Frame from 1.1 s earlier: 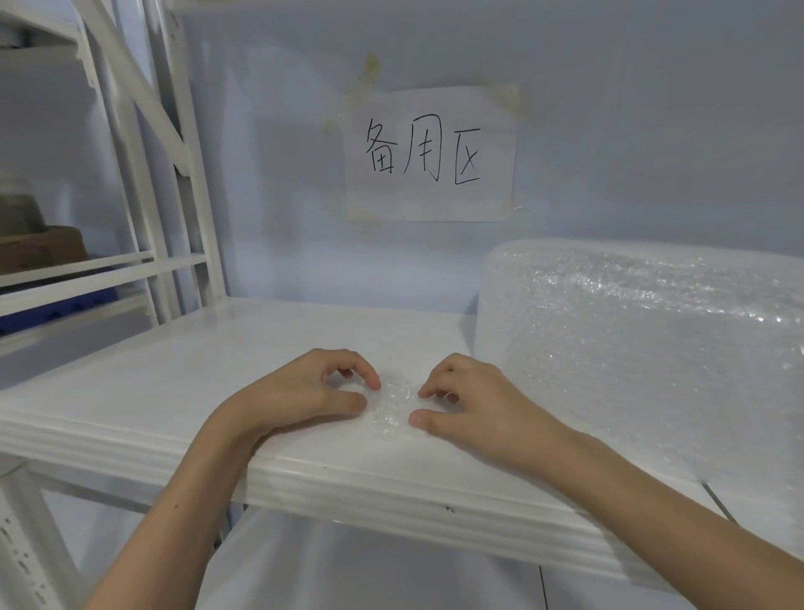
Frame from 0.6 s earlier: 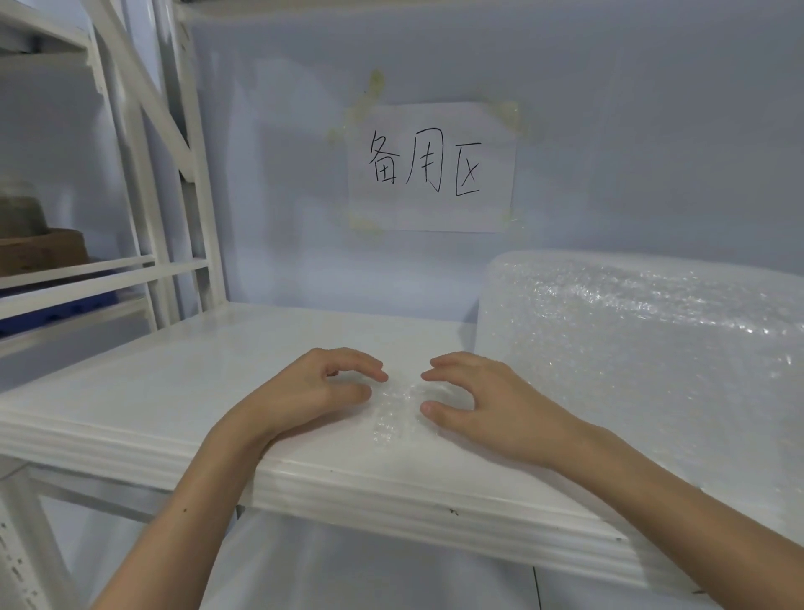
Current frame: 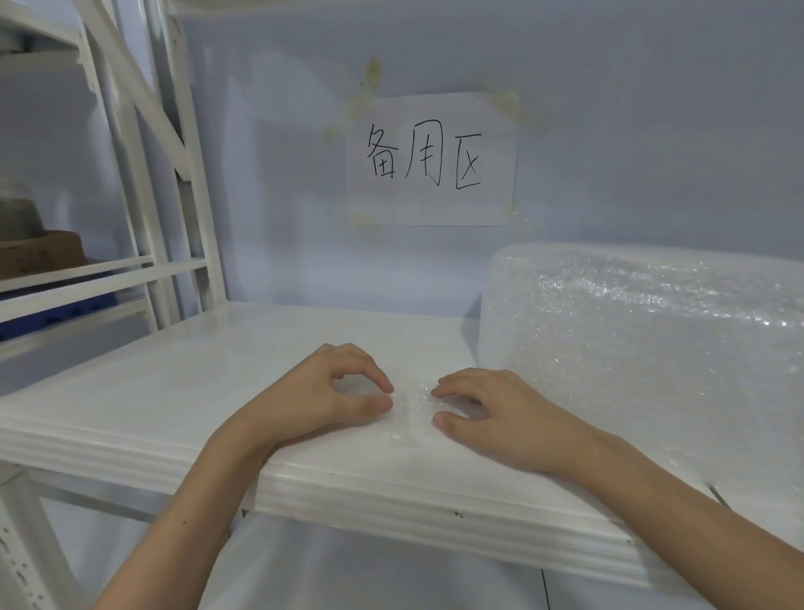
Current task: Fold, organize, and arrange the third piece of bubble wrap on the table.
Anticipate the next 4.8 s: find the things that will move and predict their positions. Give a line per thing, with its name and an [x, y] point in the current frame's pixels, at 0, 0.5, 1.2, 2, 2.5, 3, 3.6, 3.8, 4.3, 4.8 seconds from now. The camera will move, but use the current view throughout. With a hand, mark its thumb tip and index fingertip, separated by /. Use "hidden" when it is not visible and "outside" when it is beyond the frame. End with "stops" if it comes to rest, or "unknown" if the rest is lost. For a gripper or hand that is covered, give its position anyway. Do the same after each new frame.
small clear piece of bubble wrap: [410, 413] [407, 407] [397, 407] [395, 408] [398, 407] [396, 408] [396, 408] [396, 409] [396, 413] [386, 411]
left hand: [393, 400]/[394, 392] [400, 396]/[391, 387] [359, 395]/[389, 414] [360, 395]/[384, 420] [375, 379]/[390, 368] [355, 392]/[390, 369] [359, 387]/[377, 373] [355, 393]/[378, 372] [364, 407]/[376, 379] [370, 385]/[367, 398]
right hand: [431, 412]/[426, 391] [430, 410]/[423, 385] [416, 420]/[386, 407] [415, 433]/[387, 414] [437, 403]/[419, 388] [437, 407]/[417, 392] [438, 408]/[419, 399] [438, 411]/[419, 399] [429, 424]/[414, 399] [401, 427]/[441, 441]

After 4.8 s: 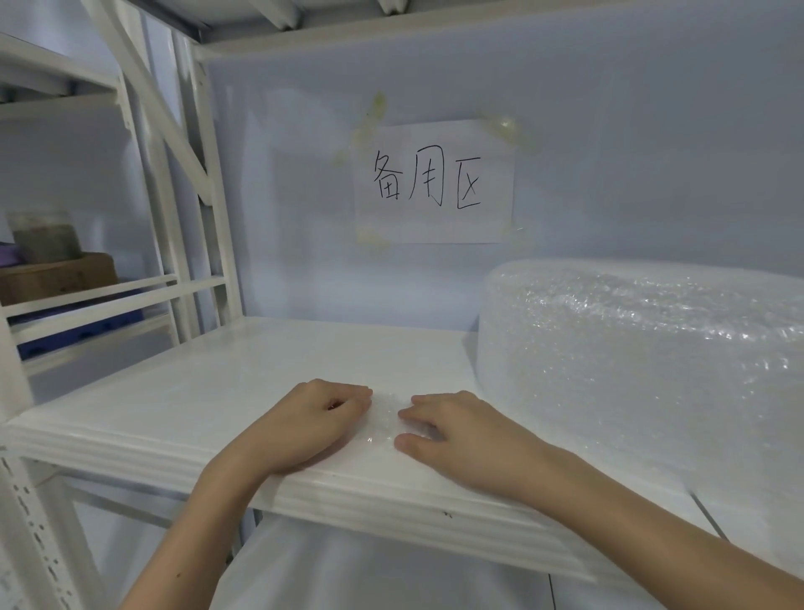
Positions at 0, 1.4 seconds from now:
small clear piece of bubble wrap: [384, 419] [400, 412]
left hand: [370, 394]/[368, 407] [386, 407]/[402, 394]
right hand: [398, 433]/[436, 447] [419, 422]/[401, 403]

